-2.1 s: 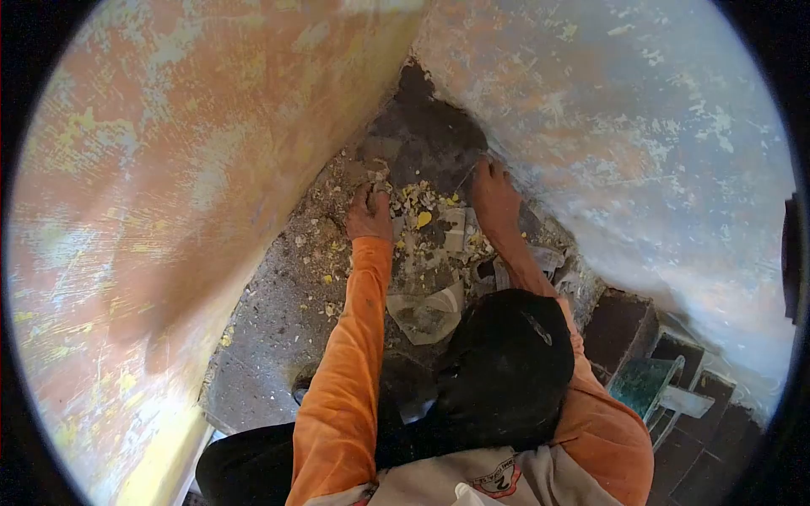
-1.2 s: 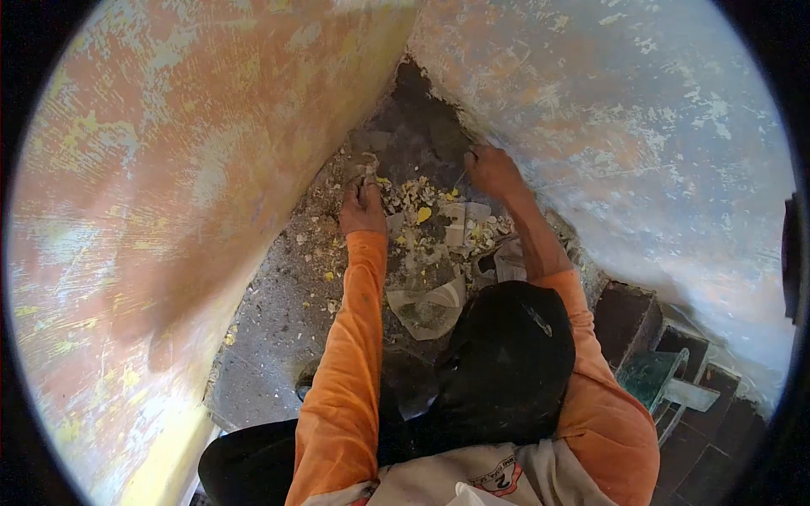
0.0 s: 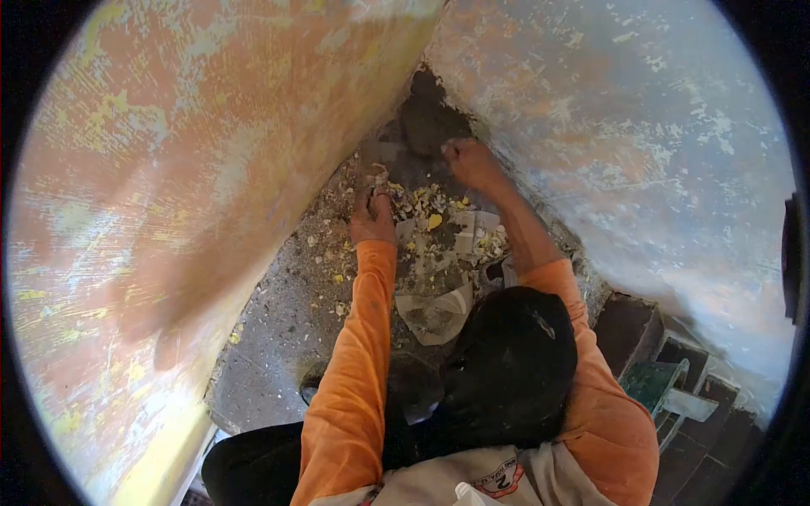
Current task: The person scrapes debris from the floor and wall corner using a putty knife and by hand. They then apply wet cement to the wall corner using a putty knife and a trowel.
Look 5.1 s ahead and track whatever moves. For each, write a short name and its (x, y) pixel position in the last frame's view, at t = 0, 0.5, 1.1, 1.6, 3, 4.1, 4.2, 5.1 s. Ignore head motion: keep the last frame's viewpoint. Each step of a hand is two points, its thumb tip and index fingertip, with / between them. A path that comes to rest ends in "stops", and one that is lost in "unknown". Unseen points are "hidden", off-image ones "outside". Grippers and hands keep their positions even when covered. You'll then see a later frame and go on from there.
pointed cement trowel: (428, 129) (433, 133) (458, 139) (443, 139) (448, 129) (499, 179) (504, 187) (508, 201)
wide putty knife: (377, 162) (382, 162) (387, 163) (382, 162) (378, 166) (374, 165) (376, 169) (420, 176)
crumpled grey rag: (509, 271) (509, 271) (509, 271) (509, 271) (509, 271) (509, 271) (509, 271) (529, 271)
left hand: (380, 193)/(366, 187) (385, 190)/(372, 184) (389, 191)/(376, 186) (389, 191)/(374, 184) (382, 194)/(367, 188) (378, 194)/(360, 183) (380, 194)/(362, 184) (416, 198)/(419, 173)
right hand: (446, 149)/(452, 156) (459, 147)/(463, 151) (481, 159)/(486, 163) (466, 157)/(473, 166) (468, 154)/(477, 149) (518, 206)/(526, 207) (525, 221)/(532, 219) (529, 238)/(542, 214)

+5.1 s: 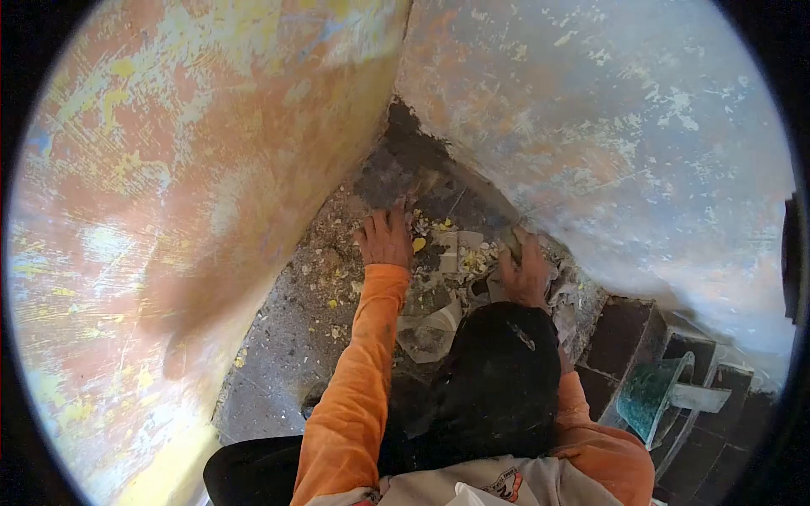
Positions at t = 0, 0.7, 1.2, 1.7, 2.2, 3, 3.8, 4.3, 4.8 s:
pointed cement trowel: (481, 218) (448, 212) (443, 202) (475, 186) (476, 179) (470, 191) (465, 194) (423, 155) (419, 135)
wide putty knife: (396, 202) (351, 193) stops
crumpled grey rag: (504, 281) (467, 282) stops
left hand: (395, 223)/(395, 200) (357, 216)/(344, 208) (361, 217)/(348, 208) (364, 216)/(353, 212) (365, 211)/(355, 206) (365, 214)/(353, 209) stops
right hand: (505, 251)/(516, 226) (480, 255)/(487, 239) (469, 245)/(478, 225) (485, 221)/(495, 210) (493, 221)/(500, 209) (490, 206)/(499, 213) (484, 215)/(497, 221) (433, 180)/(445, 170) (437, 169)/(447, 162)

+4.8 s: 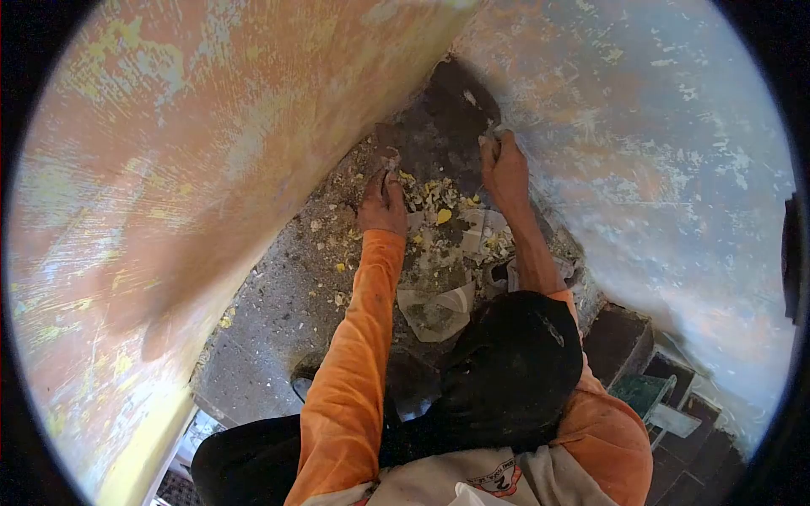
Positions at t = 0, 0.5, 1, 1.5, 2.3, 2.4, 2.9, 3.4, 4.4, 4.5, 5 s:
pointed cement trowel: (473, 101) (474, 97) (472, 114) (474, 108) (506, 148) (506, 148) (503, 142) (496, 134) (487, 139) (481, 141) (497, 156)
right hand: (487, 143)/(496, 137) (486, 132)/(497, 124) (483, 142)/(496, 133) (485, 139)/(497, 131) (516, 181)/(524, 176) (513, 185)/(521, 179) (509, 172)/(520, 168) (508, 168)/(519, 160) (506, 176)/(512, 176) (501, 170)/(512, 173) (517, 179)/(527, 188)

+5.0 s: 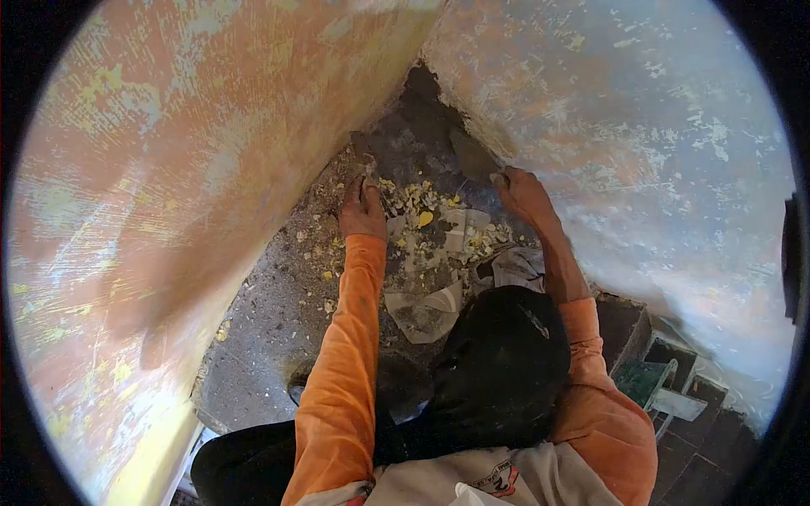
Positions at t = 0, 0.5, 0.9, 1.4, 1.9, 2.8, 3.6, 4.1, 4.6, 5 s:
pointed cement trowel: (473, 156) (472, 154) (478, 164) (418, 139) (436, 159) (434, 118) (409, 122) (386, 157) (382, 165) (375, 197)
wide putty knife: (364, 152) (365, 150) (364, 153) (357, 160) (358, 167) (321, 141) (356, 133) (343, 125) (320, 111) (298, 110)
pile of yellow paint and plaster chips: (419, 206) (419, 206) (419, 206) (419, 206) (419, 206) (419, 206) (419, 206) (419, 206) (389, 222) (388, 236)
left hand: (370, 182)/(357, 174) (370, 181)/(358, 174) (369, 185)/(356, 174) (364, 191)/(351, 183) (368, 200)/(351, 194) (336, 187)/(321, 176) (370, 187)/(347, 171) (360, 182)/(340, 167) (343, 184)/(316, 160) (330, 187)/(309, 163)
right hand: (494, 176)/(506, 184) (492, 169)/(507, 173) (492, 188)/(506, 193) (445, 145)/(453, 152) (464, 191)/(469, 193) (452, 159)/(452, 138) (442, 153)/(439, 138) (427, 197)/(421, 176) (427, 210)/(421, 182) (419, 229)/(421, 219)

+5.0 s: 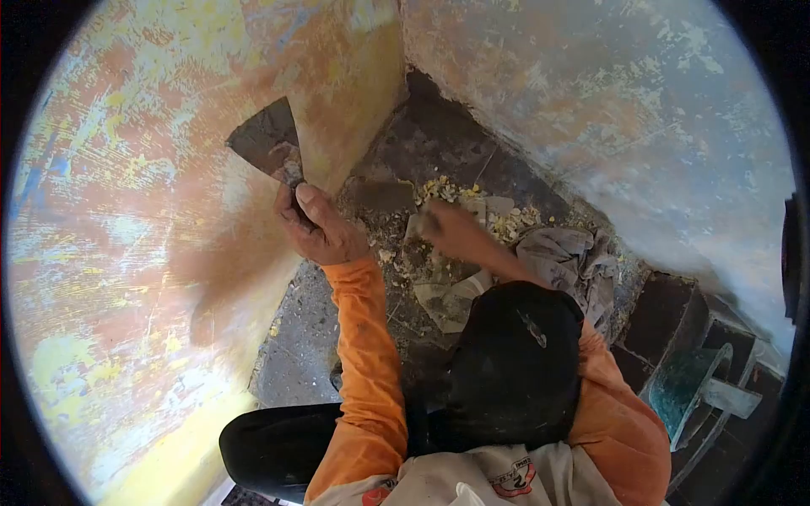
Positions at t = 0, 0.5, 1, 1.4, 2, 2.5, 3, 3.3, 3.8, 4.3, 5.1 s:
pointed cement trowel: (383, 197) (400, 192) (427, 215) (444, 194) (416, 103) (396, 156) (410, 97) (408, 107) (374, 170) (391, 154) (376, 199)
wide putty knife: (272, 144) (267, 143) (262, 139) (256, 142) (248, 146) (232, 149) (246, 145) (242, 146) (231, 148) (212, 163) (192, 174)
crumpled dusty paper sheet: (449, 276) (449, 276) (443, 286) (448, 278) (423, 285) stops
pile of yellow paint and plaster chips: (400, 230) (406, 230) (406, 263) (395, 261) (395, 261) (395, 261) (395, 261) (395, 261) (391, 261) stops
left hand: (303, 194)/(294, 179) (295, 192)/(286, 180) (292, 190)/(285, 176) (288, 189)/(282, 175) (284, 198)/(270, 183) (270, 197)/(256, 185) (280, 194)/(270, 179) (273, 195)/(266, 180) (264, 199)/(258, 186) (248, 209)/(249, 193) (232, 219)/(229, 204)
right hand: (428, 221)/(431, 211) (442, 224)/(444, 209) (478, 261)/(482, 246) (479, 231)/(483, 215) (434, 140)/(434, 125) (440, 160)/(439, 146) (434, 126)/(436, 119) (439, 135)/(440, 130) (414, 191)/(414, 184) (433, 177)/(430, 167) (423, 235)/(422, 221)

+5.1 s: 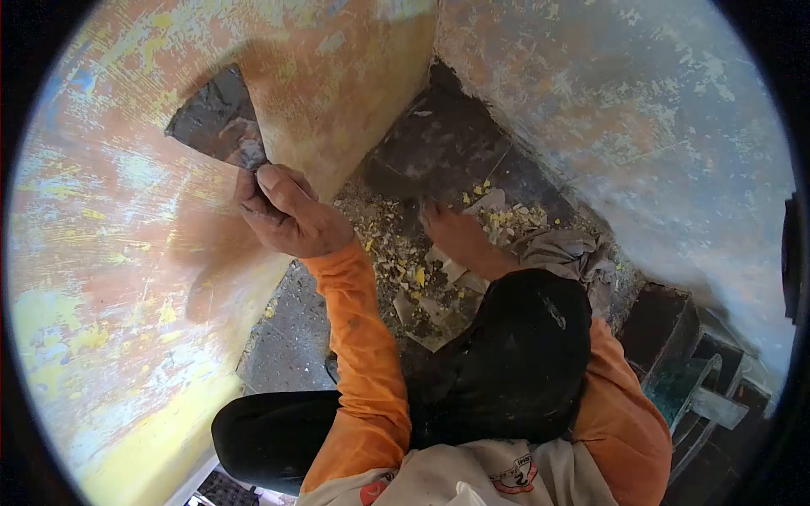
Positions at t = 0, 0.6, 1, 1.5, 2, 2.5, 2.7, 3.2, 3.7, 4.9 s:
pointed cement trowel: (391, 183) (401, 195) (369, 213) (407, 159) (434, 103) (441, 111) (427, 156) (456, 114) (455, 94) (454, 94)
wide putty knife: (224, 121) (233, 120) (235, 120) (228, 125) (237, 123) (235, 123) (225, 129) (239, 124) (229, 126) (240, 123)
left hand: (263, 174)/(258, 160) (268, 170)/(269, 161) (267, 169)/(274, 161) (262, 171)/(275, 167) (271, 171)/(282, 167) (270, 172)/(274, 162) (262, 175)/(256, 163) (274, 169)/(264, 160) (265, 171)/(261, 161) (274, 173)/(269, 159)
right hand: (435, 224)/(435, 210) (436, 233)/(432, 211) (424, 242)/(414, 223) (446, 192)/(445, 176) (455, 139)/(458, 125) (465, 139)/(470, 131) (458, 183)/(465, 175) (468, 142)/(477, 144) (471, 117)/(481, 124) (465, 118)/(478, 129)

